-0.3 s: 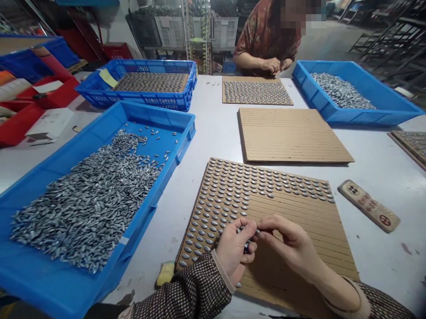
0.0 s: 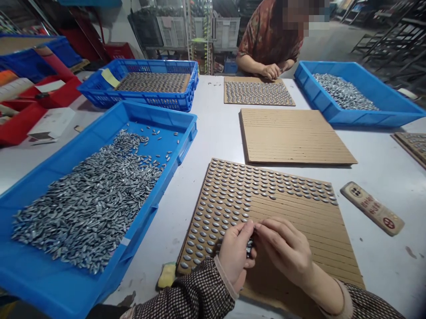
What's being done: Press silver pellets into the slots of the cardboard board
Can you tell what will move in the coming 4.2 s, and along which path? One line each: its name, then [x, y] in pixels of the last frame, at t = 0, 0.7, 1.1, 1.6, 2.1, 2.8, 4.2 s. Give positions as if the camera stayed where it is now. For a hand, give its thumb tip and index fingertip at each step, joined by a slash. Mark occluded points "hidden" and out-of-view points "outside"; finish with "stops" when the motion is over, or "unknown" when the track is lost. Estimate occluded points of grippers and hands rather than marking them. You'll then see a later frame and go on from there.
silver oval pellet: [256, 227] [254, 197] [255, 197] hidden hidden hidden hidden
left hand: [253, 220]/[258, 233] [258, 233]/[262, 232] [256, 233]/[263, 229] [259, 230]/[259, 229] [267, 236]/[264, 229] [256, 226]/[260, 230] [261, 229]/[254, 231]
right hand: [264, 237]/[255, 228] [260, 200]/[255, 200] [260, 199]/[259, 203] [267, 219]/[262, 216] [270, 245]/[259, 237] [277, 228]/[270, 228] [267, 234]/[263, 232]

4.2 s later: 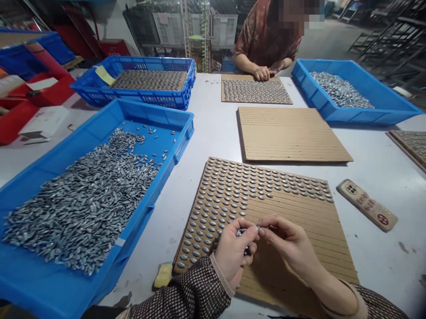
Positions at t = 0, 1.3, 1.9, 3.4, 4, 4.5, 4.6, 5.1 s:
handful of silver pellets: [244, 240] [249, 244] [241, 235] [246, 244] [246, 244] [251, 247] [247, 241] [248, 245]
silver oval pellet: [259, 229] [271, 201] [268, 199] hidden hidden hidden hidden hidden
silver oval pellet: hidden hidden [261, 232] [252, 200] hidden hidden hidden hidden
silver oval pellet: hidden hidden hidden hidden hidden [258, 228] [260, 229] [261, 203]
left hand: [258, 227]/[251, 230] [255, 228]/[255, 226] [261, 230]/[252, 232] [248, 221]/[252, 228] [245, 218]/[253, 218] [256, 224]/[259, 232] [259, 226]/[255, 233] [250, 229]/[253, 226]
right hand: [263, 232]/[260, 231] [275, 212]/[269, 208] [262, 236]/[257, 234] [259, 206]/[253, 204] [258, 230]/[247, 222] [268, 234]/[258, 230] [272, 235]/[261, 232] [271, 209]/[262, 206]

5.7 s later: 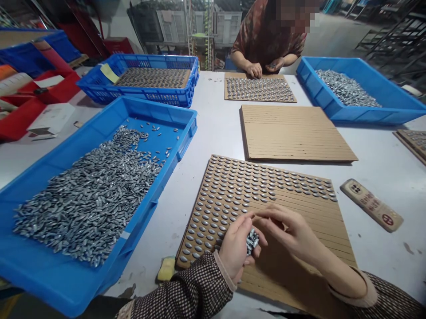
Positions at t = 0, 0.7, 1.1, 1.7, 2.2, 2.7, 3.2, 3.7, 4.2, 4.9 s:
handful of silver pellets: [252, 240] [251, 245] [254, 247] [252, 244] [253, 245] [253, 245] [253, 246] [252, 244] [243, 235] [244, 239]
silver oval pellet: hidden [260, 226] [273, 207] [270, 202] [274, 204] hidden hidden hidden hidden hidden
silver oval pellet: hidden hidden hidden hidden hidden hidden [263, 229] [253, 202] [255, 204] hidden
left hand: [251, 218]/[256, 215] [259, 227]/[261, 231] [260, 233]/[258, 227] [251, 217]/[260, 226] unknown
right hand: [264, 220]/[256, 217] [272, 236]/[259, 228] [281, 212]/[273, 209] [279, 210]/[271, 205] [257, 238]/[250, 234] [263, 238]/[257, 240] [273, 233]/[262, 230] [261, 210]/[253, 204] [267, 223]/[261, 217] [271, 212]/[264, 210]

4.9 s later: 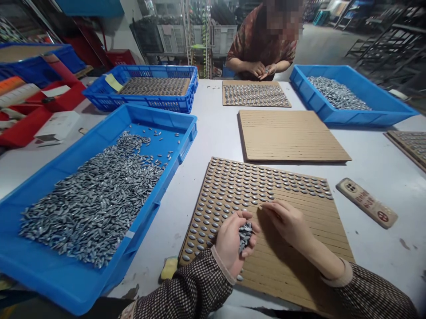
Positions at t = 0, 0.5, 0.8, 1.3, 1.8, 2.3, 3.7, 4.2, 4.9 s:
handful of silver pellets: [244, 236] [249, 240] [250, 240] [248, 235] [246, 236] [251, 240] [228, 236] [244, 258] [249, 258]
silver oval pellet: hidden hidden hidden [265, 229] [270, 205] [273, 207] hidden hidden hidden
left hand: [246, 220]/[248, 216] [258, 220]/[262, 224] [257, 224]/[256, 221] [261, 225]/[258, 223] [252, 220]/[253, 221] [260, 221]/[255, 225] [232, 219]/[240, 224] [257, 238]/[261, 236] [262, 243]/[265, 246]
right hand: [270, 210]/[264, 208] [268, 207]/[264, 209] [272, 227]/[262, 221] [273, 229]/[266, 229] [281, 214]/[269, 209] [273, 227]/[266, 222] [260, 212]/[253, 210] [261, 215]/[255, 211] [274, 249]/[265, 250]

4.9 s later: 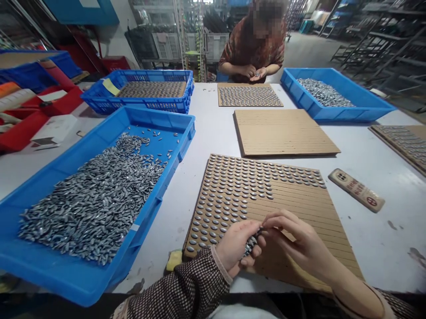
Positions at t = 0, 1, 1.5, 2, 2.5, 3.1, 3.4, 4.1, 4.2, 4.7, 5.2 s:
handful of silver pellets: [251, 243] [246, 236] [246, 236] [243, 234] [244, 237] [240, 231] [241, 229] [230, 220] [213, 212] [232, 224] [237, 223]
silver oval pellet: [262, 227] [259, 201] [260, 199] [261, 200] hidden hidden hidden hidden hidden hidden hidden
silver oval pellet: hidden [263, 230] [264, 231] [260, 226] [268, 217] [268, 200] [270, 200] hidden hidden hidden hidden
silver oval pellet: hidden hidden hidden hidden hidden hidden hidden [260, 214] [258, 208] [252, 203] hidden
left hand: [263, 227]/[266, 231] [265, 230]/[262, 229] [263, 230]/[262, 228] [259, 226]/[256, 224] [250, 220]/[251, 218] [254, 216]/[255, 220] [256, 218]/[255, 214] [236, 201]/[236, 209] [220, 194]/[223, 199] [235, 206]/[236, 207] [248, 210]/[244, 219]
right hand: [274, 232]/[265, 233] [266, 203]/[263, 203] [266, 202]/[262, 203] [267, 205]/[265, 206] [278, 222]/[270, 220] [276, 207]/[268, 204] [266, 219]/[258, 216] [266, 220]/[262, 219] [266, 214]/[259, 212] [261, 209]/[252, 208] [252, 223]/[248, 224]

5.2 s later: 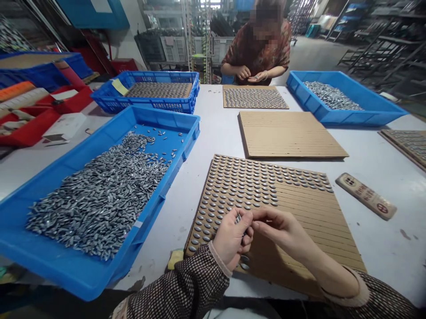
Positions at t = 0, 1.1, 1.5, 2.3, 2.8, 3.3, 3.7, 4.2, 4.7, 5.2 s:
handful of silver pellets: [240, 224] [246, 230] [244, 229] [246, 234] [251, 239] [248, 236] [249, 234] [250, 238] [246, 232] [246, 236]
silver oval pellet: [252, 222] [264, 206] [266, 207] hidden hidden hidden hidden hidden hidden hidden
silver oval pellet: hidden hidden hidden [258, 221] [276, 211] stops
left hand: [252, 211]/[247, 220] [257, 220]/[252, 220] [258, 218]/[252, 224] [261, 224]/[262, 228] [256, 227]/[257, 223] [259, 219]/[259, 225] [263, 224]/[257, 225] [265, 222]/[262, 232] [265, 227]/[261, 227] [255, 220]/[256, 224]
right hand: [256, 225]/[252, 225] [273, 213]/[263, 210] [271, 222]/[264, 218] [273, 233]/[258, 221] [285, 215]/[277, 211] [282, 218]/[273, 213] [268, 230]/[263, 230] [270, 229]/[264, 225] [275, 231]/[266, 226] [273, 225]/[265, 223]

